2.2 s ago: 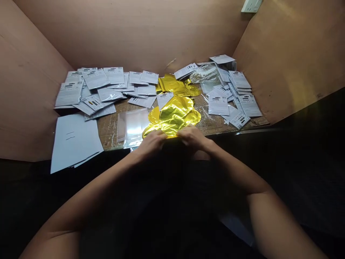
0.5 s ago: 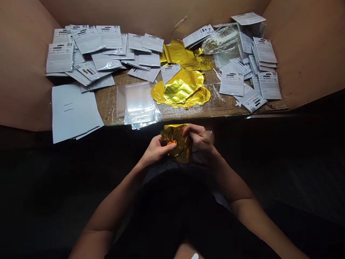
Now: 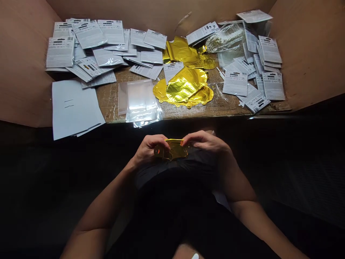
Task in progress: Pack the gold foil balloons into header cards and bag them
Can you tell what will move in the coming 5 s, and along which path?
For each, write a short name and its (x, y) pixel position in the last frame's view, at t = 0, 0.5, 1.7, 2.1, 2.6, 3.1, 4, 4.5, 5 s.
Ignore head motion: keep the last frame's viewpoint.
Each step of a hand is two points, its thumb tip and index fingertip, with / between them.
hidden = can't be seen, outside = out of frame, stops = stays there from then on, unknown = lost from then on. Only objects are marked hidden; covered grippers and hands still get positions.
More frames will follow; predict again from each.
gold foil balloon: (174, 149) (165, 150) (166, 143) hidden hidden hidden hidden hidden hidden
white printed header card: (75, 108) (69, 108) (141, 127) (174, 146) (171, 126) (152, 129) (145, 130) (157, 133) (161, 139)
left hand: (170, 150)/(168, 150) (72, 107)/(54, 107) (146, 125)/(151, 127) (172, 133)/(164, 137) (161, 116)/(159, 115) (150, 117)/(150, 114) (144, 117)/(141, 112) (158, 124)/(149, 111) (121, 104)/(108, 98)
right hand: (185, 145)/(181, 145) (165, 146)/(169, 148) (166, 134)/(172, 138) (177, 131)/(178, 139) (184, 101)/(183, 108) unknown

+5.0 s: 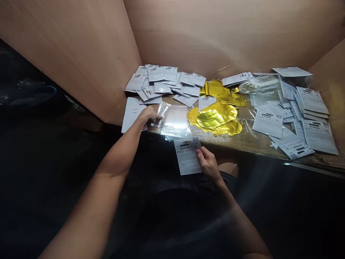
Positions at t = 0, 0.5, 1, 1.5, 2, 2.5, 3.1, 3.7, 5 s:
white printed header card: (189, 155) (190, 153) (183, 135) (185, 119) (187, 132) (192, 138) (211, 147) (214, 141) (243, 134)
clear plastic bag: (172, 119) (173, 114) (177, 106) (176, 110) (177, 107) (178, 112) (206, 140) (211, 141) (240, 133)
left hand: (162, 119)/(155, 114) (163, 104)/(158, 107) (175, 108)/(167, 112) (168, 105)/(167, 107) (175, 106)/(179, 111) (182, 119)/(184, 120) (205, 131)/(194, 125) (211, 138)/(200, 130) (230, 144)/(227, 143)
right hand: (197, 150)/(197, 157) (198, 147)/(196, 152) (186, 126)/(184, 130) (190, 113)/(192, 112) (194, 123)/(191, 118) (198, 130)/(197, 125) (212, 141)/(211, 136) (217, 145)/(215, 145) (235, 150)/(230, 156)

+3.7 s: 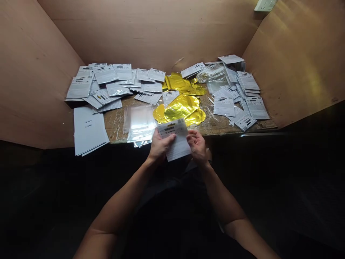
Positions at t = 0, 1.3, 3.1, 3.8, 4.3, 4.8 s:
white printed header card: (176, 140) (203, 123) hidden (202, 115) (246, 72) (250, 83)
clear plastic bag: (176, 138) (203, 123) hidden (202, 115) (246, 72) (250, 83)
left hand: (178, 135)/(167, 129) (198, 134)/(196, 133) unknown
right hand: (185, 140)/(186, 139) (203, 138)/(202, 145) (212, 145)/(211, 139) (206, 121)/(210, 121) (249, 82)/(248, 85) (185, 86)/(189, 82)

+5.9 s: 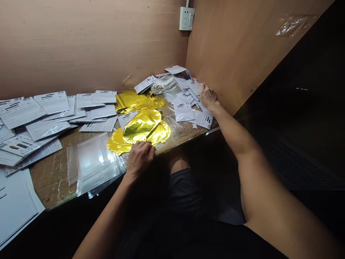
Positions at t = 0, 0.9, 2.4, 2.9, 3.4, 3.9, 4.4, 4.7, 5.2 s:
gold foil balloon: hidden (131, 102) (129, 110) (137, 98) (141, 149) (142, 150) (147, 147) (152, 142) (151, 146)
bunch of rounded gold foil balloons: (142, 127) (143, 130) hidden hidden (127, 108) stops
bagged header card packet: (184, 112) (185, 99) hidden hidden (186, 99) stops
left hand: (153, 147)/(153, 150) (141, 133)/(141, 135) (104, 98)/(94, 94) (135, 90)/(134, 88) (147, 168)/(151, 165) (147, 163)/(151, 159) (148, 161)/(152, 161) (146, 143)/(145, 142) (146, 151)/(146, 156)
right hand: (197, 95)/(198, 89) (167, 114)/(164, 107) (143, 76)/(151, 82) (142, 77)/(143, 67) (162, 160)/(154, 160) (166, 155)/(162, 153) (167, 154)/(164, 157) (166, 137)/(164, 137) (160, 148)/(161, 148)

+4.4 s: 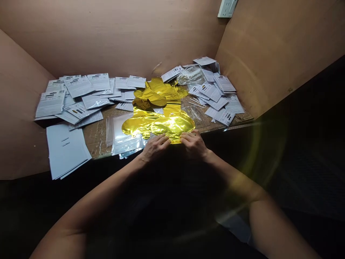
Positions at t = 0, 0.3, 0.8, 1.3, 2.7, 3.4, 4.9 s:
gold foil balloon: (168, 129) (172, 127) (172, 129) (166, 146) (156, 164) (156, 159) hidden
white printed header card: (67, 150) (67, 150) (67, 150) (67, 150) (67, 150) (63, 145) (155, 164)
left hand: (166, 142)/(169, 143) (167, 126)/(165, 126) (166, 133)/(165, 137) (167, 147)/(169, 146) (154, 161)/(157, 154) (47, 155)/(38, 157) (116, 128)/(105, 130)
right hand: (184, 140)/(180, 142) (185, 125)/(183, 125) (179, 134)/(180, 133) (173, 146)/(176, 147) (160, 161)/(161, 162) (159, 157)/(162, 158) (159, 152)/(164, 157)

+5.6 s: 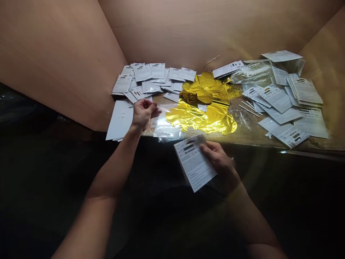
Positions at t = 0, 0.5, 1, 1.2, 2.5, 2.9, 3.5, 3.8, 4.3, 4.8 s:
white printed header card: (196, 163) (201, 151) (189, 130) (187, 129) (182, 129) (187, 131) (191, 143) (198, 172) (192, 166) (191, 162)
clear plastic bag: (162, 119) (165, 119) (165, 119) (165, 119) (165, 119) (165, 119) (165, 119) (176, 139) (182, 150) (188, 155)
thin white straw: hidden hidden hidden (217, 98) hidden (198, 121) hidden hidden hidden hidden
left hand: (158, 102)/(152, 105) (188, 132)/(191, 133) (180, 120)/(183, 119) (179, 119)/(182, 117) (174, 120)/(178, 117) (178, 121)/(182, 118) (184, 125)/(184, 127) (181, 131)/(179, 136) (178, 143)/(182, 146) (186, 150)/(184, 149)

